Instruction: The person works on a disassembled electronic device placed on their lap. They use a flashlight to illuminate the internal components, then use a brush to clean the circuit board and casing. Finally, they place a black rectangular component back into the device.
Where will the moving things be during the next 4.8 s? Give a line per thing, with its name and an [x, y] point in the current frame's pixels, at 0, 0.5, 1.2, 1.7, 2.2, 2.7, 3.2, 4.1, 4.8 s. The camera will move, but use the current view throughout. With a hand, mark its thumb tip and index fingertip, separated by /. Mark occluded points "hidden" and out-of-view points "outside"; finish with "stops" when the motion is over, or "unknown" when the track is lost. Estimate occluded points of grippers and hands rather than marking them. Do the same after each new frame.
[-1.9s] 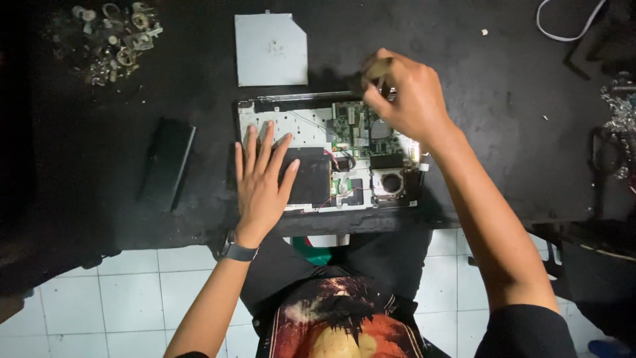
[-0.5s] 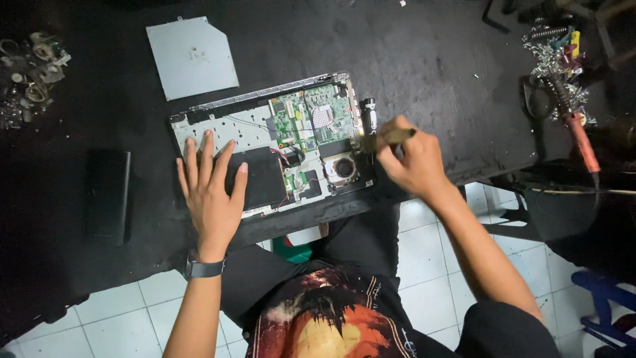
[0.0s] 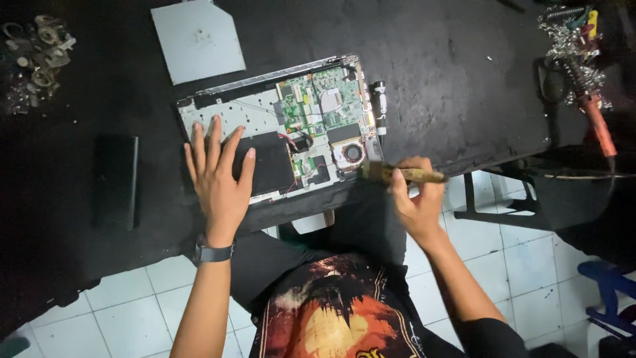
wooden-handled paintbrush: [399, 174] [356, 202] [330, 218] [305, 219] [361, 187] [358, 190] [254, 205] [179, 135] [165, 90]
left hand: [254, 152]/[243, 130] [254, 152]/[243, 132] [254, 153]/[243, 132] [245, 153]/[241, 133] [248, 153]/[243, 134] [248, 153]/[242, 133] [193, 172]/[189, 151] [261, 189]/[252, 166] [253, 179]/[245, 154]
right hand: [393, 172]/[394, 171] [352, 201]/[352, 196] [325, 215]/[324, 209] [298, 220]/[296, 216] [353, 184]/[356, 184] [351, 182]/[349, 183] [247, 211]/[251, 213] [175, 152]/[184, 144] [159, 97]/[171, 93]

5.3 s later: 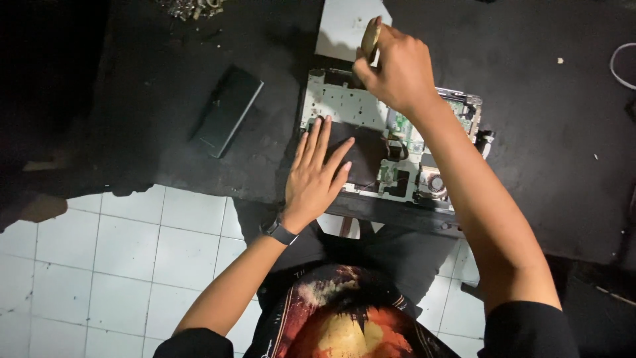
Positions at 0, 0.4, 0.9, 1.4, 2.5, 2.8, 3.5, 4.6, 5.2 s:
wooden-handled paintbrush: [369, 45] [398, 55] [447, 62] [488, 61] [508, 155] [496, 207] [518, 164] [517, 110] [511, 96]
right hand: [362, 58]/[370, 59] [394, 55]/[397, 60] [437, 72]/[446, 75] [480, 70]/[486, 75] [501, 153]/[503, 161] [491, 199]/[487, 205] [504, 159]/[504, 162] [509, 111]/[513, 115] [505, 97]/[505, 101]

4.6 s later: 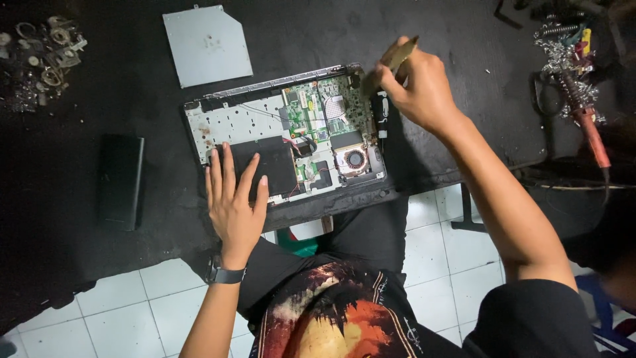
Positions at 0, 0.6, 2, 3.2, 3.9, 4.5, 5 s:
wooden-handled paintbrush: [389, 64] [376, 54] [308, 58] [309, 67] [316, 98] [353, 128] [376, 122]
right hand: [383, 67]/[388, 70] [372, 57]/[374, 60] [297, 68]/[305, 72] [301, 72]/[309, 78] [309, 102]/[307, 101] [346, 127]/[349, 134] [370, 121]/[372, 120]

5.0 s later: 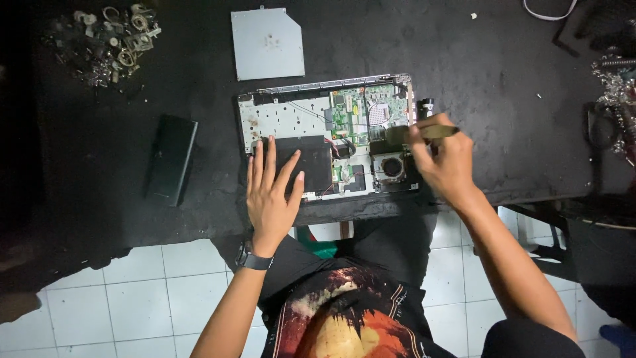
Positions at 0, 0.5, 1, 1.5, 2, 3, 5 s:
wooden-handled paintbrush: [419, 133] [441, 130] [441, 156] [408, 200] [368, 206] [466, 167] [443, 122]
right hand: [414, 131]/[415, 131] [434, 125]/[436, 130] [439, 150]/[440, 156] [403, 194]/[401, 201] [359, 204]/[358, 213] [467, 154]/[462, 163] outside

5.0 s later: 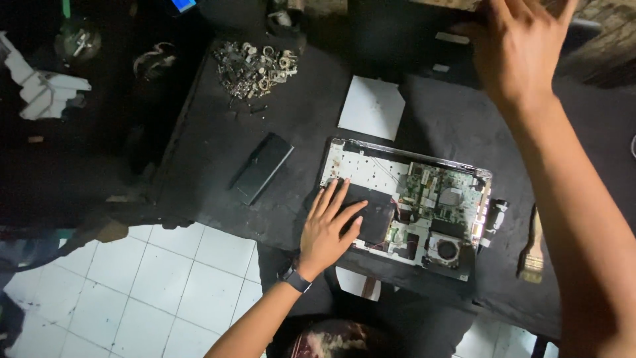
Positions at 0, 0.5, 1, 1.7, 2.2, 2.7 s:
black laptop bottom cover: [457, 40] [471, 179] [404, 220] [498, 284] [497, 298] [414, 234]
left hand: [360, 219]/[367, 202] [304, 202]/[306, 190] [322, 221]/[317, 204] [333, 253]/[333, 225] [376, 253]/[386, 227] [297, 220]/[309, 215]
right hand: [469, 12]/outside [570, 155]/[588, 124] [418, 173]/[418, 160] [570, 242]/[566, 233] [557, 257]/[554, 251] [429, 182]/[427, 173]

